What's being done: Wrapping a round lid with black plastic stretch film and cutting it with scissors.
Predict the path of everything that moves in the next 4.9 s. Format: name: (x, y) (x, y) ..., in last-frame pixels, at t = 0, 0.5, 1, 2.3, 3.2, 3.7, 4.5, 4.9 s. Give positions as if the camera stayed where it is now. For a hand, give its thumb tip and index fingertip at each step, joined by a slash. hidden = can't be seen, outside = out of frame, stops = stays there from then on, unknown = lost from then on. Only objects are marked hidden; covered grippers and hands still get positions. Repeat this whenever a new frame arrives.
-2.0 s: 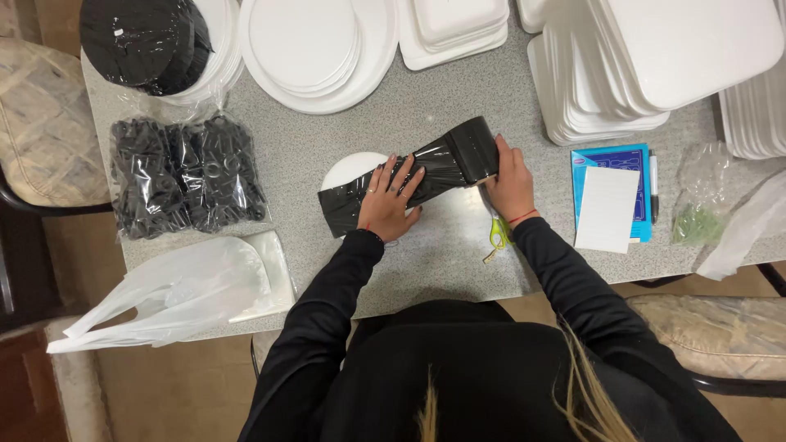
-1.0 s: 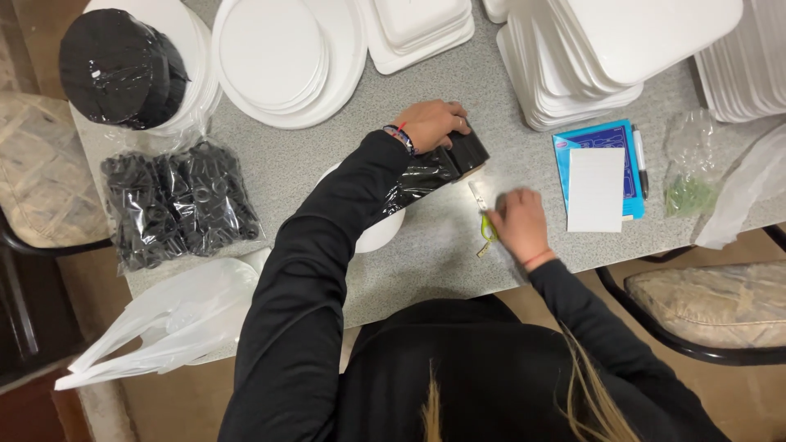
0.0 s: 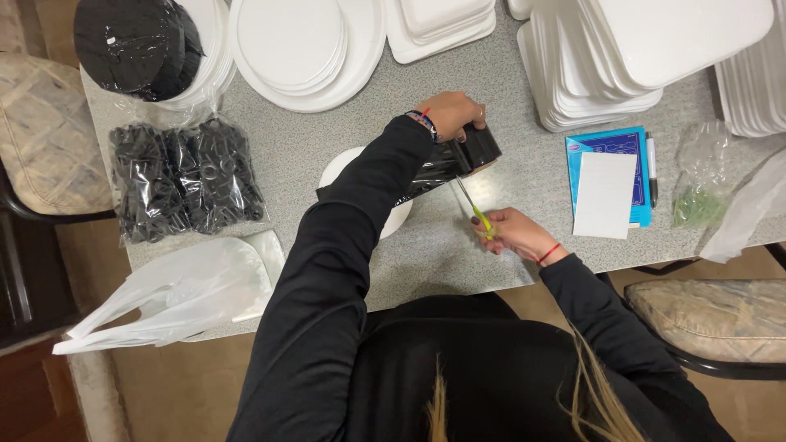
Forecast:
green-handled scissors: (479, 215) (474, 216) (472, 217) (467, 206) (464, 200) (468, 203) (466, 196) (462, 191)
right hand: (476, 223)/(477, 234) (469, 221)/(470, 231) (470, 227)/(464, 232) (464, 214)/(458, 222) (454, 202)/(466, 220) (459, 205)/(467, 221) (459, 198)/(461, 214) (452, 192)/(467, 210)

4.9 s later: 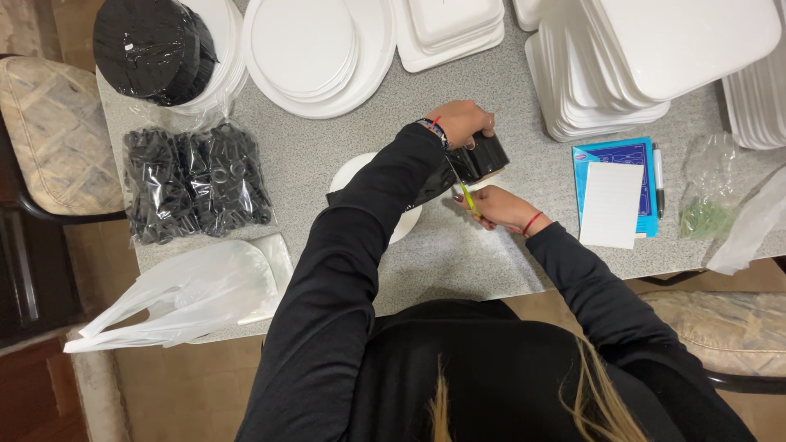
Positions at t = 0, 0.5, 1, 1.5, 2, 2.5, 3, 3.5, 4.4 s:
green-handled scissors: (468, 198) (465, 192) (464, 189) (463, 186) (461, 182) (461, 177) (460, 175) (459, 170) (502, 220)
right hand: (457, 199)/(472, 217) (453, 192)/(475, 212) (453, 188)/(471, 207) (451, 185)/(469, 207) (450, 182)/(472, 204) (449, 177)/(472, 200) (446, 173)/(472, 197) (448, 168)/(468, 192) (508, 233)/(524, 221)

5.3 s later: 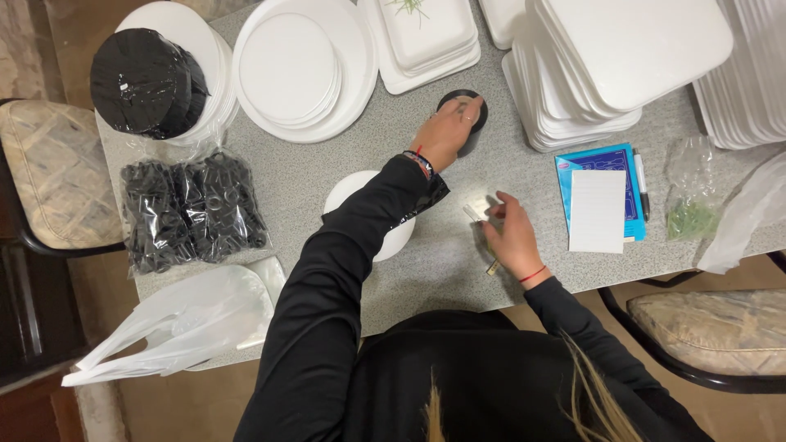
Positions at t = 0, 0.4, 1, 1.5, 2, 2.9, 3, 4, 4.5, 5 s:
round white foam lid: (393, 235) (393, 235) (378, 215) (375, 221) (383, 215) (375, 246) (379, 244) (382, 245) (391, 252) (365, 252)
left hand: (450, 136)/(478, 94) (461, 134)/(482, 106) (375, 212)/(383, 161) (373, 219)/(381, 166) (383, 227)/(362, 183) (398, 245)/(375, 210) (400, 247)/(377, 213) (399, 252)/(386, 214) (400, 256)/(392, 227) (395, 255)/(376, 220)
right hand: (485, 225)/(500, 193) (450, 225)/(452, 211) (414, 231)/(420, 221) (410, 225)/(420, 213) (423, 219)/(420, 189) (387, 227)/(389, 215) (386, 206)/(388, 204) (396, 217)/(407, 214) (404, 223)/(415, 219) (398, 257)/(372, 221)

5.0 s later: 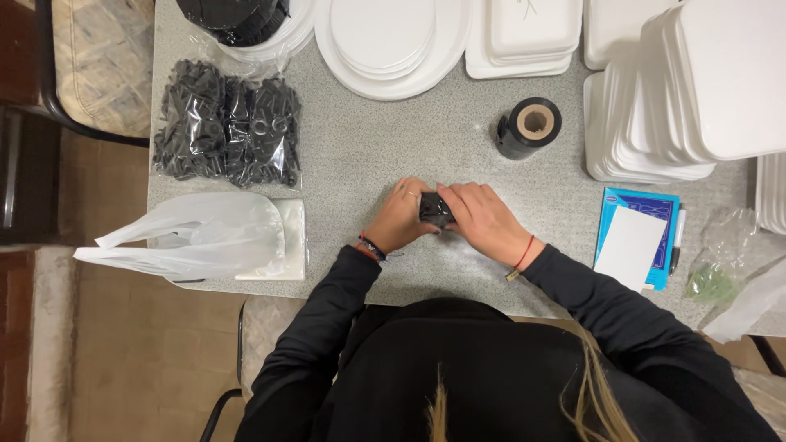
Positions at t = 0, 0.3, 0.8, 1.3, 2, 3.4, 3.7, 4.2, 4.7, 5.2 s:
round white foam lid: (442, 210) (445, 215) (448, 211) (431, 163) (453, 185) (439, 192) (445, 194) (442, 185) (437, 177) (422, 193)
left hand: (436, 230)/(430, 189) (461, 245)/(447, 178) (449, 222)/(442, 177) (382, 171)/(386, 167) (396, 187)/(386, 172) (384, 176)/(398, 178) (386, 174)/(402, 178) (386, 175)/(399, 179) (388, 198)/(386, 188) (385, 214)/(386, 208)
right hand: (448, 230)/(440, 186) (453, 219)/(447, 187) (452, 223)/(449, 186) (521, 166)/(535, 132) (497, 144)/(493, 130) (530, 139)/(497, 110) (498, 148)/(476, 118) (510, 149)/(462, 146) (475, 193)/(476, 173) (521, 158)/(585, 108)

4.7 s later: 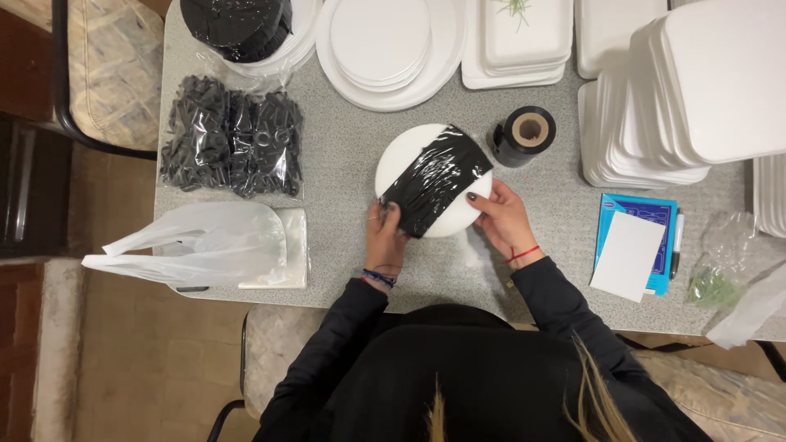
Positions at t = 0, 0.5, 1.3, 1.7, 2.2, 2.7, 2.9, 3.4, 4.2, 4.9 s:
roll of black stretch film: (524, 135) (524, 135) (508, 160) (469, 208) (443, 195) (443, 199) (444, 199) (446, 197) (436, 193) (432, 208)
round white foam lid: (434, 180) (421, 196) (415, 184) (422, 153) stops
left hand: (389, 203)/(387, 194) (386, 219)/(388, 214) (410, 230)/(399, 242) (432, 180)/(467, 190) (442, 195)/(439, 173) (444, 193)/(442, 176) (442, 191)/(443, 179) (438, 185)/(443, 185) (429, 183)/(433, 171) (408, 197)/(424, 183)
right hand: (473, 197)/(474, 177) (518, 162)/(579, 111) (517, 177)/(524, 145) (499, 210)/(477, 191) (513, 175)/(490, 169) (491, 188)/(487, 185) (494, 187)/(487, 188) (490, 187)/(489, 190) (500, 202)/(476, 210) (507, 186)/(484, 204)

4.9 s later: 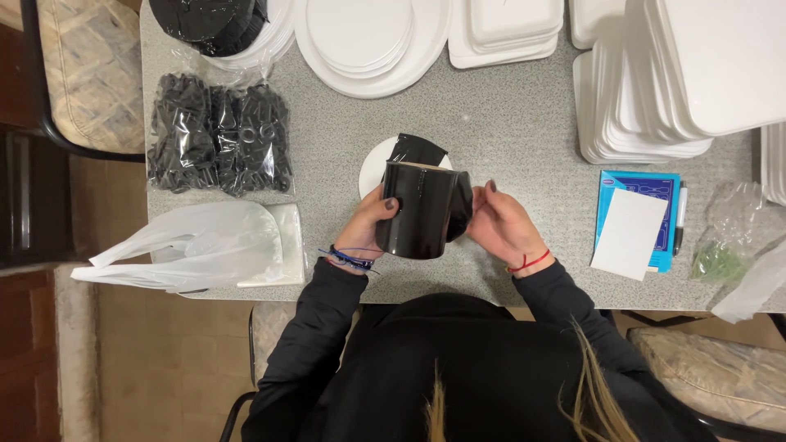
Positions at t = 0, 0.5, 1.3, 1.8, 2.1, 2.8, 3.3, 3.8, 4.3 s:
roll of black stretch film: (415, 210) (419, 217) (417, 209) (417, 211) (416, 210) (418, 206) (440, 216) (430, 224) (421, 227)
left hand: (392, 198)/(409, 180) (386, 197)/(409, 187) (378, 190)/(407, 179) (380, 193)/(410, 179) (379, 191)/(409, 178) (378, 188)/(405, 178) (413, 204)/(428, 183) (391, 204)/(417, 197) (385, 199)/(422, 195)
right hand: (493, 182)/(470, 202) (475, 191)/(470, 189) (470, 224)/(471, 215) (474, 221)/(476, 218) (473, 226)/(474, 215) (480, 228)/(480, 224) (481, 169)/(466, 194) (482, 181)/(481, 190) (512, 182)/(512, 194)

